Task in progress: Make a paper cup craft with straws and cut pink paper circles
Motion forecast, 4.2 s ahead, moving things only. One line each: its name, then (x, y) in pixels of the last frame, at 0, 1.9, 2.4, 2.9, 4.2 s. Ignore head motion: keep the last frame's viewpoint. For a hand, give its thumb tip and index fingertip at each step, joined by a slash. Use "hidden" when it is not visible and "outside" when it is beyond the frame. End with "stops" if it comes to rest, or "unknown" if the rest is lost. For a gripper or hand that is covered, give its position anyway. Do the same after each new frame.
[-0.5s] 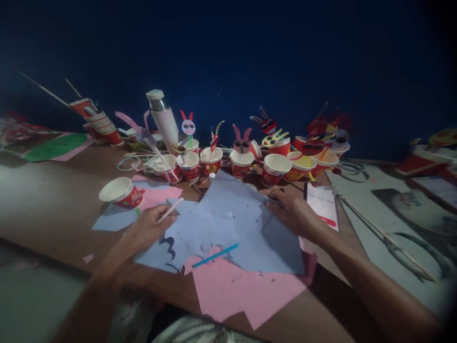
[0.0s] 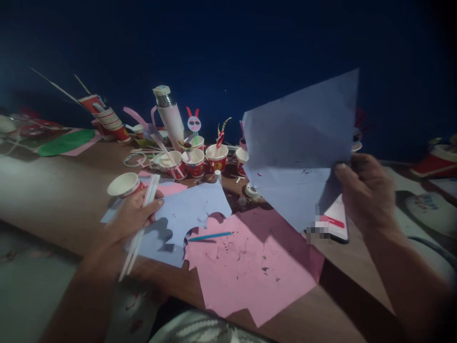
large light blue paper sheet: (300, 148) (292, 162) (274, 197) (255, 233) (178, 247)
light blue paper with cut edges: (182, 221) (154, 231) (169, 235) (167, 240) (158, 276)
bunch of white straws: (141, 225) (180, 232) (149, 238) (145, 238) (139, 236)
left hand: (165, 201)/(162, 199) (203, 221)/(203, 225) (186, 233)/(190, 218) (168, 227)/(178, 213) (156, 235)/(164, 215)
right hand: (337, 165)/(332, 158) (323, 170)/(326, 159) unknown

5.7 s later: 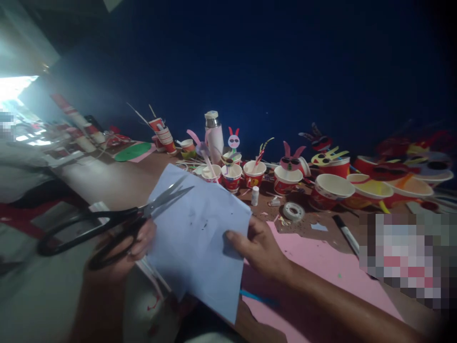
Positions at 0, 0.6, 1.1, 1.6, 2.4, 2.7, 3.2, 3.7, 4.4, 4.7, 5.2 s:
large light blue paper sheet: (200, 238) (221, 234) (212, 212) stops
bunch of white straws: (134, 252) (152, 248) (200, 250) (257, 253) (211, 250) (219, 251) (229, 242) (232, 223) (228, 247) (228, 245) (214, 211)
black-handled scissors: (129, 219) (160, 223) (229, 250) (296, 259) (322, 289) (322, 284) (330, 293) (328, 288) (322, 276) stops
large pink paper sheet: (318, 286) (318, 286) (318, 286) (318, 286) (318, 286) (315, 292) (313, 292) (313, 290) (309, 283) (312, 275) (312, 275)
blue pencil: (258, 299) (258, 299) (258, 299) (258, 299) (261, 275) (263, 264) (261, 275) (257, 265) (260, 266) (256, 254) (242, 215)
left hand: (137, 236)/(138, 236) (166, 235)/(167, 235) (224, 251)/(230, 241) (270, 257)/(278, 269) (232, 257)/(248, 251) (239, 262)/(256, 255) (248, 251)/(262, 245) (255, 231)/(266, 221) (246, 259)/(252, 254) (244, 256)/(251, 258) (242, 207)/(241, 207)
right hand: (228, 232)/(222, 225) (250, 228)/(247, 221) (279, 244)/(269, 229) (306, 251)/(289, 244) (328, 286)/(310, 270) (327, 281)/(309, 266) (331, 289)/(310, 273) (330, 285)/(308, 266) (330, 273)/(306, 254) (329, 271)/(305, 253) (328, 268)/(307, 255)

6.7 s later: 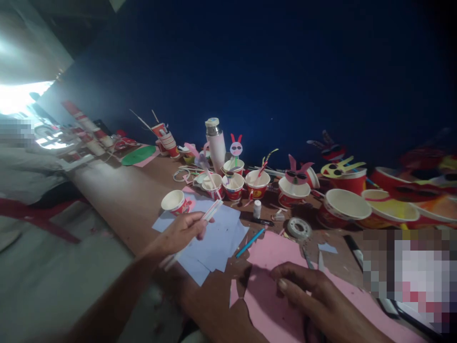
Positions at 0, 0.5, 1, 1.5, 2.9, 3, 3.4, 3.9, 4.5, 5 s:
bunch of white straws: (193, 234) (195, 224) stops
small clear tape roll: (299, 229) (299, 229) (297, 227) (305, 233) (279, 258) (277, 257) (276, 257) (276, 258) (272, 256) (276, 260)
left hand: (210, 222)/(214, 225) (217, 231)/(219, 219) (269, 288)/(274, 281) (273, 333)/(282, 305) (282, 316)/(283, 274) (282, 314)/(283, 273) (285, 313)/(284, 273) (285, 305)/(283, 273) (284, 310)/(280, 272) (282, 307)/(280, 271)
right hand: (277, 279)/(273, 292) (322, 259)/(313, 264) (300, 234)/(301, 223) (312, 246)/(317, 217) (282, 268)/(277, 249) (283, 270)/(278, 244) (308, 255)/(302, 256) (328, 251)/(328, 253) (268, 239)/(263, 238) (277, 228)/(275, 231)

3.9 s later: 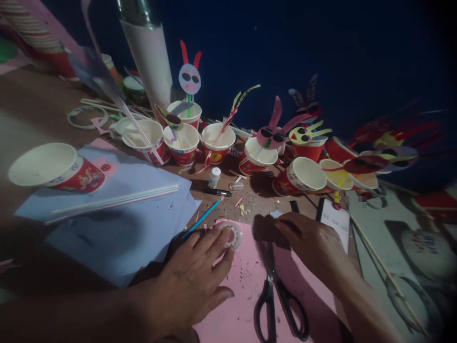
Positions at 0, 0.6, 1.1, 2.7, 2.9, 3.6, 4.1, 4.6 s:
black pen: (212, 191) (212, 191) (211, 192) (239, 267) (247, 280) (233, 336) (207, 261) (207, 266)
clear pen cap with black clip: (224, 193) (224, 194) (224, 195) (275, 254) (280, 268) (287, 235) (291, 218) (279, 210)
left hand: (234, 295)/(234, 254) (232, 297)/(231, 252) (229, 294)/(231, 251) (222, 284)/(227, 287) (225, 294)/(228, 306) outside (195, 272)/(201, 293) (215, 263)/(209, 288)
right hand: (280, 222)/(278, 222) (221, 217)/(216, 216) (234, 203)/(230, 206) (273, 262)/(270, 252) (255, 290)/(246, 279) outside (274, 213)/(272, 211) (257, 245)/(242, 234)

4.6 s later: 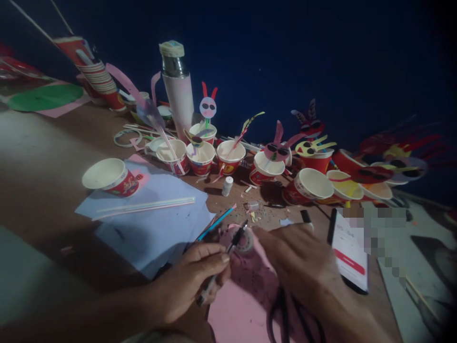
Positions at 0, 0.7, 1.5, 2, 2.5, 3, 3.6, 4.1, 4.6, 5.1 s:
black pen: (224, 261) (294, 223) (280, 214) (276, 207) (274, 206) (273, 208) (272, 209) (281, 216) (289, 235) (291, 262)
clear pen cap with black clip: (289, 219) (279, 212) stops
left hand: (230, 258)/(226, 279) (252, 301)/(254, 255) (239, 271)/(249, 258) (241, 261)/(250, 254) unknown
right hand: (268, 245)/(253, 234) (271, 221)/(265, 218) (259, 220)/(254, 223) (257, 215)/(254, 221) (258, 215)/(255, 222) (258, 216)/(255, 221) (255, 216)/(251, 220) (260, 222)/(256, 227) (267, 236)/(262, 237) (269, 254)/(262, 252)

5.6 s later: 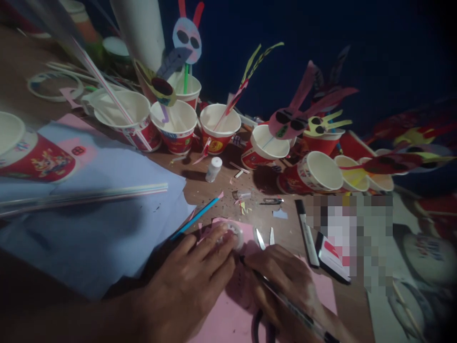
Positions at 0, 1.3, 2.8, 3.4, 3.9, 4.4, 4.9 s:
small clear tape roll: (230, 237) (228, 242) (229, 241) (225, 240) (219, 242) (227, 237) hidden
black pen: (287, 301) (277, 323) (281, 292) (256, 280) (261, 281) (272, 260) (210, 214)
left hand: (225, 282)/(233, 260) (219, 265)/(238, 255) (217, 266)/(234, 251) (225, 299)/(240, 259) outside/(239, 268) (252, 322)/(237, 281) (235, 290)/(234, 284)
right hand: (257, 274)/(247, 274) (247, 281)/(237, 286) (274, 270)/(253, 258) (259, 270)/(234, 261) (263, 267)/(237, 257) (247, 257)/(229, 242) (189, 233)/(204, 246)

